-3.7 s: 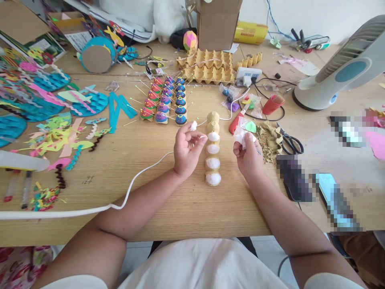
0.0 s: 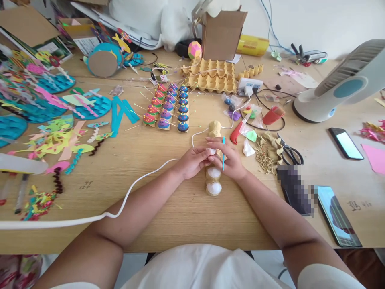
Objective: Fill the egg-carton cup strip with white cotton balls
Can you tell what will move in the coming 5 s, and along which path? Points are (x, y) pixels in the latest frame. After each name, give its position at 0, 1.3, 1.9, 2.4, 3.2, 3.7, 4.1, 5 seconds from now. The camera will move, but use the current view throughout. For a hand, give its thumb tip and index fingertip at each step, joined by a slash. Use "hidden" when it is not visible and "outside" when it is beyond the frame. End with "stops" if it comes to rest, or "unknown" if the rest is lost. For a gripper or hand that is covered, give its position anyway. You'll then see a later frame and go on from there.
small white cotton-like wad: (212, 151) (209, 147) (209, 146) (206, 145) (217, 147) (217, 144) (228, 137) (227, 138)
thin blue craft stick: (224, 153) (226, 153) (226, 153) (227, 152) (229, 150) (229, 150) (236, 150) (236, 152)
left hand: (213, 150)/(213, 154) (204, 139)/(208, 149) (201, 135)/(207, 148) (208, 143)/(205, 146) (188, 129)/(213, 146) (183, 132)/(215, 139) (182, 132)/(214, 141) (182, 130)/(215, 138)
right hand: (208, 159)/(205, 147) (214, 154)/(210, 141) (214, 152)/(210, 142) (215, 152)/(210, 144) (210, 151)/(213, 142) (214, 148)/(215, 140) (228, 137)/(224, 136) (226, 138)/(222, 136)

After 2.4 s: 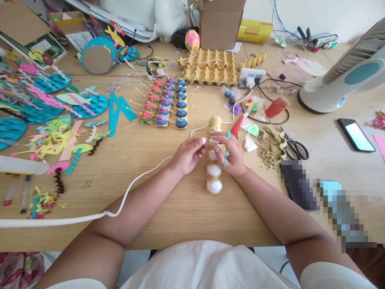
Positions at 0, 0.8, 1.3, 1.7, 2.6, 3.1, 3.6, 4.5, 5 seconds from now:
small white cotton-like wad: (205, 140) (217, 142) (217, 139) (228, 131) (227, 133) (211, 142) (209, 142) (216, 138) (217, 140)
thin blue craft stick: (227, 148) (229, 145) (229, 146) (236, 146) (236, 148) (226, 149) (225, 149) (231, 146) (234, 148)
left hand: (207, 139)/(204, 142) (185, 125)/(212, 142) (181, 128)/(215, 135) (180, 128)/(214, 137) (180, 126)/(214, 133) (177, 125)/(205, 122) (179, 126)/(208, 123) (184, 127)/(221, 142) (178, 126)/(217, 140)
right hand: (214, 148)/(209, 139) (209, 147)/(212, 138) (213, 144)/(214, 135) (227, 132)/(224, 130) (226, 133)/(222, 131) (209, 146)/(208, 141) (211, 144)/(210, 142) (216, 139)/(215, 143) (217, 141)/(215, 140)

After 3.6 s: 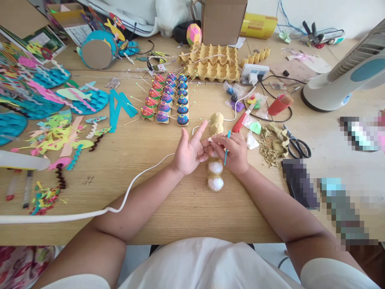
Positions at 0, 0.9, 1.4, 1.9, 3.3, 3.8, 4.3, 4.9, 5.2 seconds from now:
small white cotton-like wad: (211, 140) (218, 135) (219, 137) (227, 135) (223, 133) stops
thin blue craft stick: (227, 147) (234, 143) (236, 145) (241, 141) (236, 143) (241, 145) (240, 142) stops
left hand: (181, 122)/(210, 120) (186, 123)/(224, 139) (180, 122)/(219, 138) (209, 138)/(213, 133) (226, 130)/(220, 137) (226, 131)/(225, 132) (221, 127)/(224, 126) (221, 128)/(225, 134) (224, 131)/(225, 129)
right hand: (213, 141)/(212, 139) (218, 136)/(217, 141) (219, 139)/(218, 138) (234, 128)/(229, 143) (226, 130)/(226, 143) (234, 127)/(229, 144) (230, 128)/(228, 141) stops

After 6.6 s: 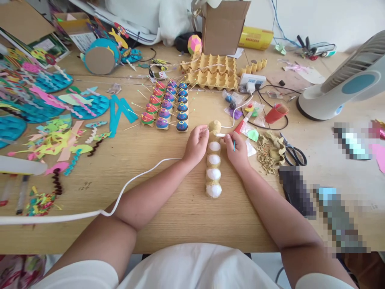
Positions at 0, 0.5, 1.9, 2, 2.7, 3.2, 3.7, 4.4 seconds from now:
left hand: (208, 128)/(207, 128) (213, 131)/(209, 127) (218, 135)/(216, 134) (218, 135)/(216, 134) (221, 139)/(218, 135) (218, 132)/(210, 132) (221, 136)/(213, 132) (218, 132)/(215, 131)
right hand: (224, 134)/(224, 141) (223, 133)/(225, 143) (225, 134)/(225, 143) (226, 133)/(226, 141) (227, 133)/(233, 140) (231, 132)/(235, 139) (227, 133)/(231, 140) (226, 134)/(230, 139)

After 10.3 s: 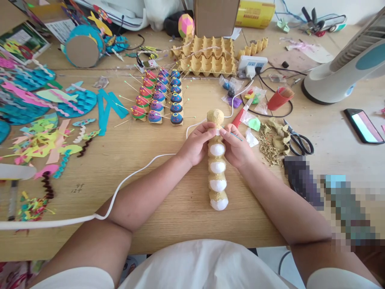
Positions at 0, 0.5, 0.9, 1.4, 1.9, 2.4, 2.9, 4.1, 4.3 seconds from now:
left hand: (219, 128)/(213, 126) (216, 126)/(214, 124) (216, 128)/(214, 125) (212, 126)/(214, 127) (214, 128)/(214, 127) (215, 126)/(212, 125) (210, 123)/(209, 124) (214, 126)/(208, 128) (212, 123)/(209, 127)

